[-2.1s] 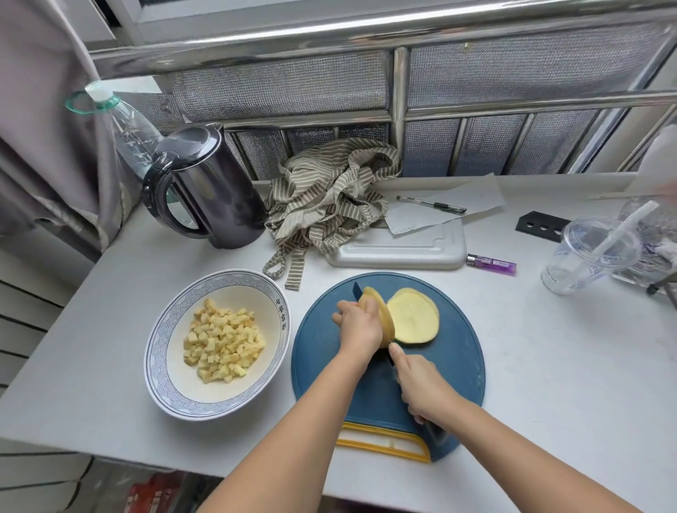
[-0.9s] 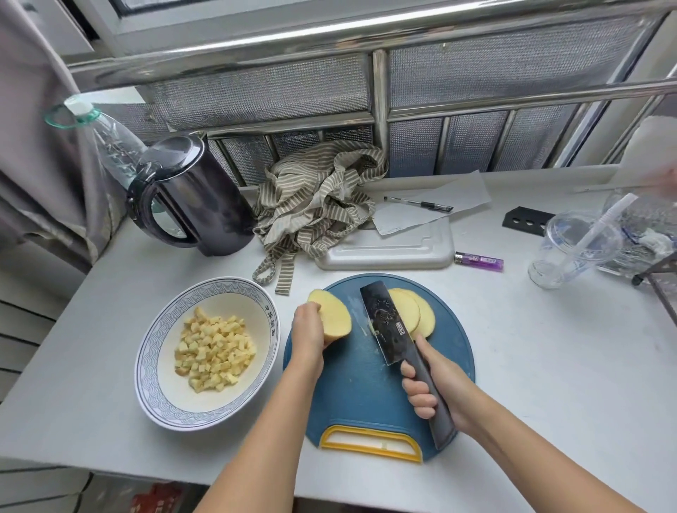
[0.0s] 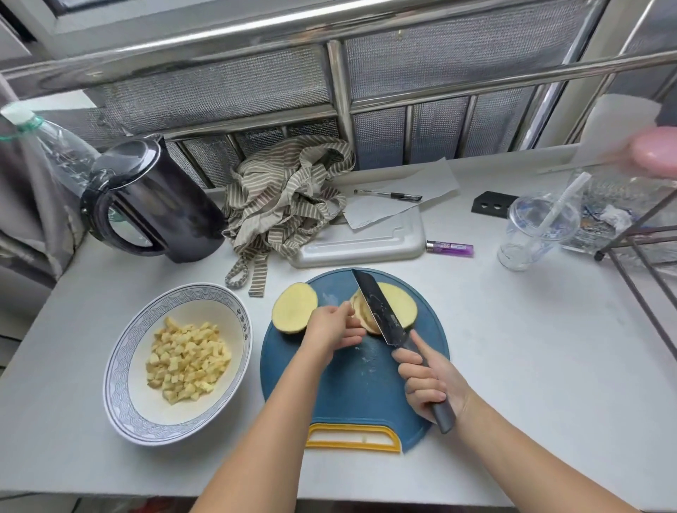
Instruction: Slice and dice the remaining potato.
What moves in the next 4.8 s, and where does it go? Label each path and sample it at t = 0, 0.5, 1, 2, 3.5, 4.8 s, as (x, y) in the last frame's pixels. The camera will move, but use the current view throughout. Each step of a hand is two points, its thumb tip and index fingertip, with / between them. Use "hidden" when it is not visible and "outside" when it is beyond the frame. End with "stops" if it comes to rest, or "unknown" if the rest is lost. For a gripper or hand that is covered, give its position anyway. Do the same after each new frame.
black kitchen knife: (422, 325) (455, 300) (459, 324) (449, 336) (424, 343) (413, 354)
stack of potato slices: (389, 308) (394, 307) (381, 309) (374, 332) (382, 338) (377, 349)
left hand: (350, 303)/(356, 314) (415, 331)/(395, 276) (409, 329)/(372, 279) (376, 366)/(384, 336) (387, 358)/(361, 350) (389, 349)/(379, 335)

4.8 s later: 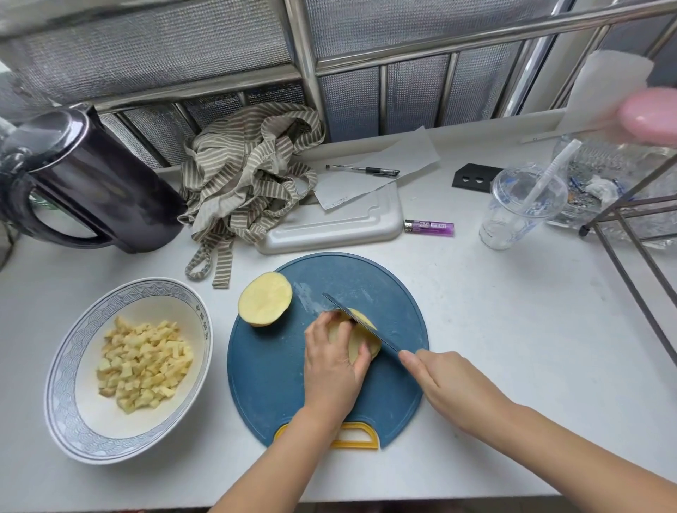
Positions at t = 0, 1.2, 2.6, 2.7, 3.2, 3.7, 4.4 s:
black kitchen knife: (389, 347) (381, 328) (379, 345) (369, 334) (376, 330) (394, 356) (390, 357)
right hand: (401, 350)/(427, 383) (389, 328)/(417, 360) (385, 350)/(406, 384) (376, 335)/(395, 369) (382, 325)/(412, 354) (407, 363)/(441, 394) (404, 360)/(426, 396)

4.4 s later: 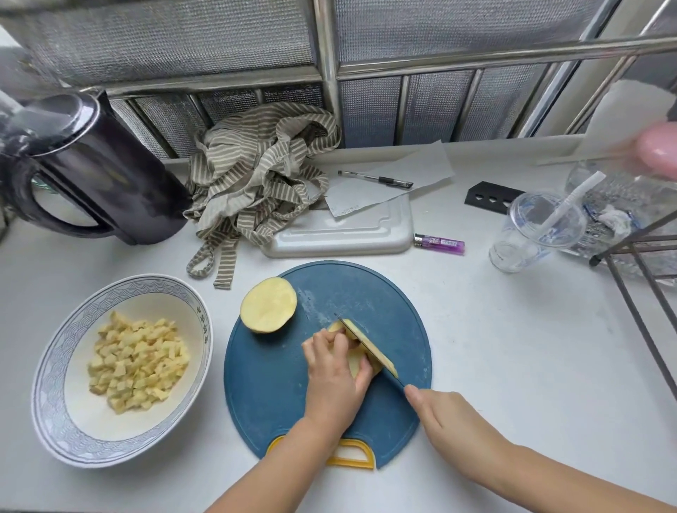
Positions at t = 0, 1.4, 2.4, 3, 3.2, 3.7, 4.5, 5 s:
black kitchen knife: (394, 378) (393, 378) (382, 363) (397, 376) (395, 382) (389, 380) (380, 368) (389, 376)
right hand: (410, 383)/(428, 420) (404, 388)/(435, 424) (391, 358)/(418, 396) (403, 362)/(433, 402) (403, 371)/(435, 411) (399, 377)/(431, 418) (389, 355)/(414, 399) (395, 366)/(425, 409)

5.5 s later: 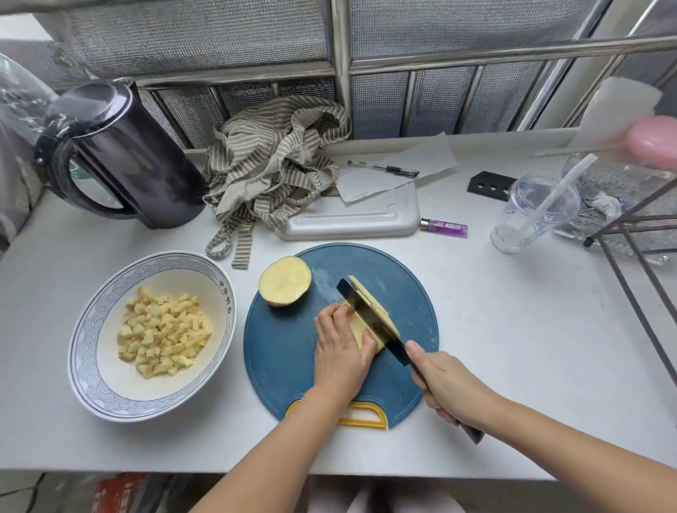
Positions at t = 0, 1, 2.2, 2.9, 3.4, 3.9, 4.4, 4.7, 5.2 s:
black kitchen knife: (398, 349) (386, 339) (391, 352) (375, 338) (391, 341) (385, 354) (372, 345) (363, 333) (378, 343)
left hand: (365, 330)/(348, 309) (364, 332)/(348, 307) (359, 333)/(346, 307) (359, 335)/(346, 308) (359, 328)/(346, 309) (357, 329)/(341, 313) (356, 331)/(340, 316) (356, 335)/(340, 315) (352, 325)/(336, 308)
right hand: (405, 340)/(427, 383) (394, 329)/(417, 363) (398, 342)/(422, 381) (383, 332)/(400, 374) (397, 332)/(415, 372) (391, 345)/(410, 389) (383, 350)/(402, 393) (373, 333)/(380, 374) (386, 334)/(403, 374)

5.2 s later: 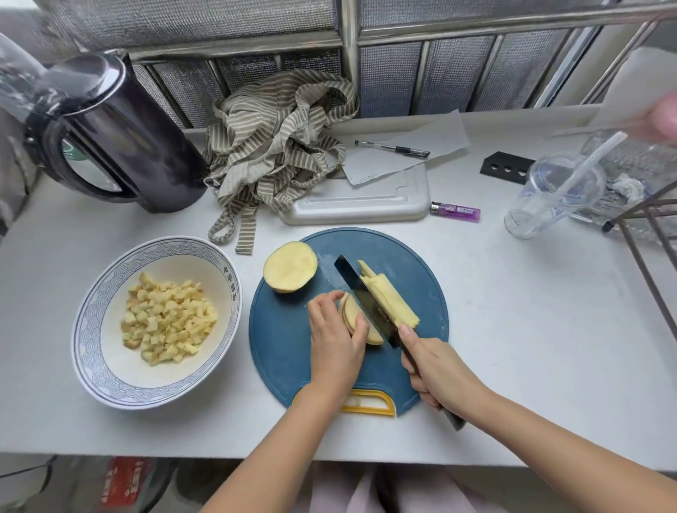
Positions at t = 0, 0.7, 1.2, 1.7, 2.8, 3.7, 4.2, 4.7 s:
black kitchen knife: (388, 331) (382, 340) (377, 334) (368, 328) (381, 345) (374, 349) (368, 337) (375, 337)
left hand: (361, 312)/(343, 295) (352, 312)/(342, 334) (351, 310)/(340, 328) (344, 315)/(341, 329) (343, 317)/(342, 340) (345, 317)/(340, 337) (349, 314)/(342, 336) (354, 312)/(345, 335)
right hand: (396, 323)/(413, 363) (390, 334)/(408, 379) (388, 334)/(407, 377) (378, 334)/(393, 379) (388, 334)/(404, 380) (384, 340)/(400, 392) (378, 329)/(393, 375) (382, 326)/(397, 372)

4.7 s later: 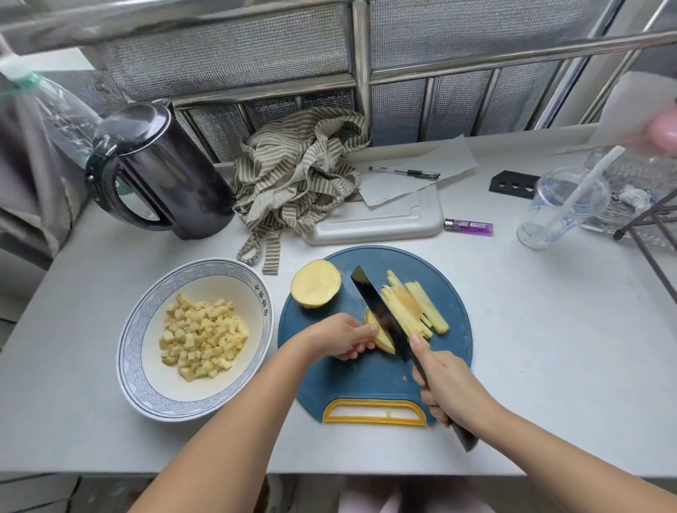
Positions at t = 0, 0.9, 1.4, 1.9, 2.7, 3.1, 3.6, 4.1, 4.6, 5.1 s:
black kitchen knife: (402, 345) (397, 354) (396, 353) (395, 352) (380, 337) (392, 341) (438, 317) (481, 318) (479, 314) (500, 299)
left hand: (379, 324)/(371, 347) (376, 329)/(368, 346) (376, 328)/(368, 347) (376, 328)/(368, 347) (376, 329)/(367, 347) (380, 324)/(371, 345) (372, 317)/(365, 339) (431, 274)/(422, 253) (450, 325)/(457, 299) (414, 293)/(420, 284)
right hand: (408, 334)/(426, 378) (405, 346)/(419, 394) (405, 344)/(419, 393) (405, 344)/(422, 393) (393, 337)/(400, 383) (399, 334)/(411, 377) (444, 306)/(470, 347) (478, 323)/(508, 344) (483, 338)/(487, 326) (497, 302)/(533, 329)

